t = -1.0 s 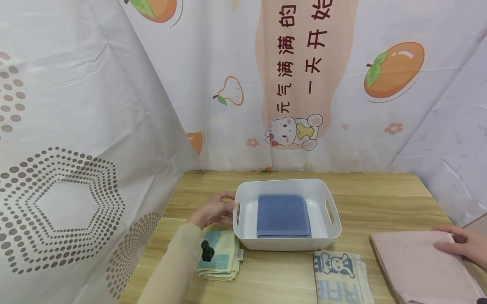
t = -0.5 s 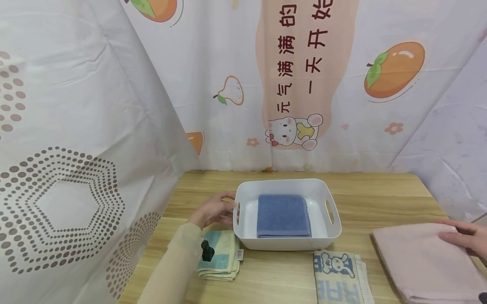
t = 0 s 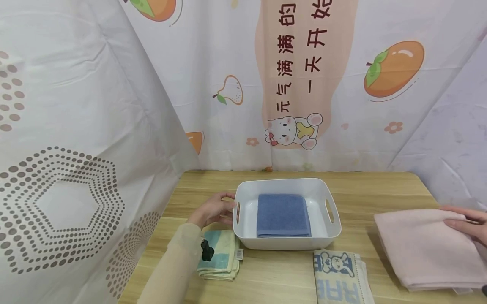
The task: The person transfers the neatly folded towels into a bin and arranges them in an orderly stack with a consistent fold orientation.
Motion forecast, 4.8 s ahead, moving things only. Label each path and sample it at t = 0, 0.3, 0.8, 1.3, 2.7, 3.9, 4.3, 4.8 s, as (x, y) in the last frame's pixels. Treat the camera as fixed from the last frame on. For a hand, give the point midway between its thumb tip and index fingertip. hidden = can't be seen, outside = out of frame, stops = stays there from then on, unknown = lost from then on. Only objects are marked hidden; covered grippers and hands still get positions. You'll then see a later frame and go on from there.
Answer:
folded pink towel: (427, 246) (426, 238) (416, 222) (406, 211) (378, 199) (367, 189) (356, 188) (343, 189)
left hand: (234, 203) (234, 203) (234, 203) (235, 203) (242, 180) (291, 179) (296, 176) (300, 177)

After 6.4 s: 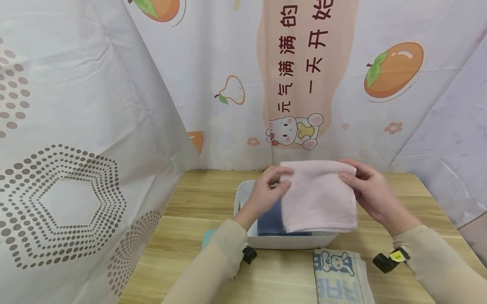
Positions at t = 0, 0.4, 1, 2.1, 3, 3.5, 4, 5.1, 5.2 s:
folded pink towel: (319, 197) (311, 196) (303, 191) (299, 193) (294, 198) (290, 201) (288, 204) (286, 209) (286, 209)
left hand: (291, 178) (286, 176) (280, 170) (276, 178) (271, 183) (271, 188) (269, 193) (269, 202) (269, 202)
right hand: (342, 169) (337, 171) (337, 176) (322, 187) (312, 188) (307, 191) (302, 195) (300, 202) (300, 203)

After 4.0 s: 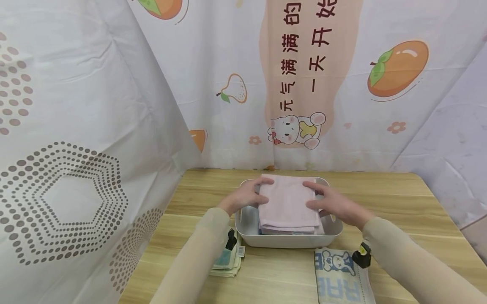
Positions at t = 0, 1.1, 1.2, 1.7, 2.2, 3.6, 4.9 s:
left hand: (271, 193) (271, 201) (270, 201) (269, 204) (268, 206) (266, 208) (259, 207)
right hand: (304, 194) (302, 202) (302, 202) (301, 204) (301, 206) (302, 210) (311, 215)

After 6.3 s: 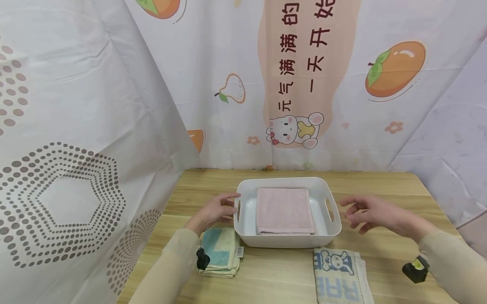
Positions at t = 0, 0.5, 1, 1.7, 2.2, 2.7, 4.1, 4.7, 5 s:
cream towel with blue cartoon print: (341, 278) (341, 278) (341, 278) (341, 278) (341, 278) (341, 277) (346, 276) (353, 273) (358, 270)
right hand: (346, 213) (353, 229) (355, 243) (353, 251) (353, 256) (355, 261) (362, 263) (359, 249) (364, 245)

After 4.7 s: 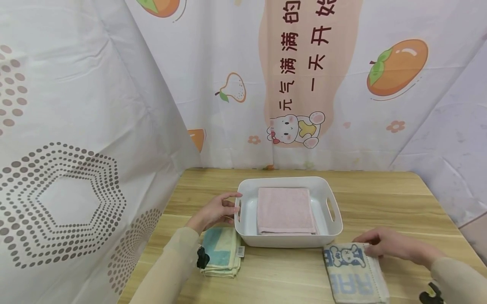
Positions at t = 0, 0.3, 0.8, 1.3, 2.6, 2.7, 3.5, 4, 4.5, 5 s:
cream towel with blue cartoon print: (355, 273) (359, 270) (366, 259) (370, 241) (372, 221) (372, 220) (374, 215) (373, 209) (372, 200) (356, 197)
right hand: (360, 249) (365, 245) (377, 235) (383, 222) (393, 202) (394, 202) (396, 197) (395, 189) (394, 182) (377, 180)

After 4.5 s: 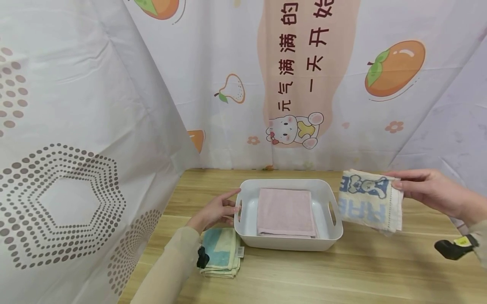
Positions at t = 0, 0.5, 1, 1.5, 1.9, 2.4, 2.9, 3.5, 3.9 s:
cream towel with blue cartoon print: (370, 200) (355, 197) (345, 197) (339, 199) (335, 200) (331, 201) (327, 201) (322, 203) (318, 205)
left hand: (238, 201) (237, 201) (237, 201) (238, 201) (238, 201) (238, 200) (240, 184) (264, 179) (280, 179)
right hand: (392, 181) (375, 180) (365, 179) (358, 180) (353, 181) (348, 182) (343, 183) (337, 185) (332, 186)

